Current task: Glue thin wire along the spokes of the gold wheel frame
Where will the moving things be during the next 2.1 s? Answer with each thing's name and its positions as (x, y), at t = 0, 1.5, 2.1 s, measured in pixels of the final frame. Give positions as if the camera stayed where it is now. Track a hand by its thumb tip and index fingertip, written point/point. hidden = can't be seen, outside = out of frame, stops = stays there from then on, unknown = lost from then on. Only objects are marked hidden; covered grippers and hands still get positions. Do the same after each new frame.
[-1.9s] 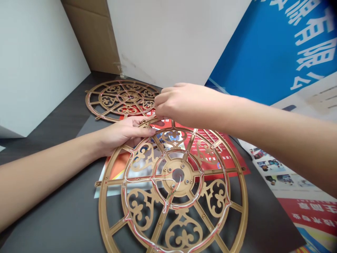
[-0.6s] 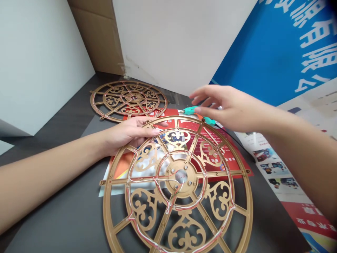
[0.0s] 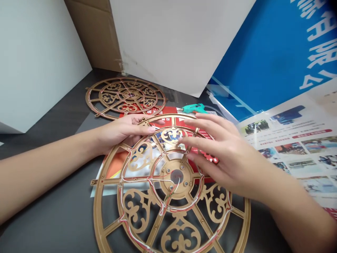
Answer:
right hand: (192, 152)/(179, 142) (190, 154)/(173, 153) (192, 152)/(174, 152)

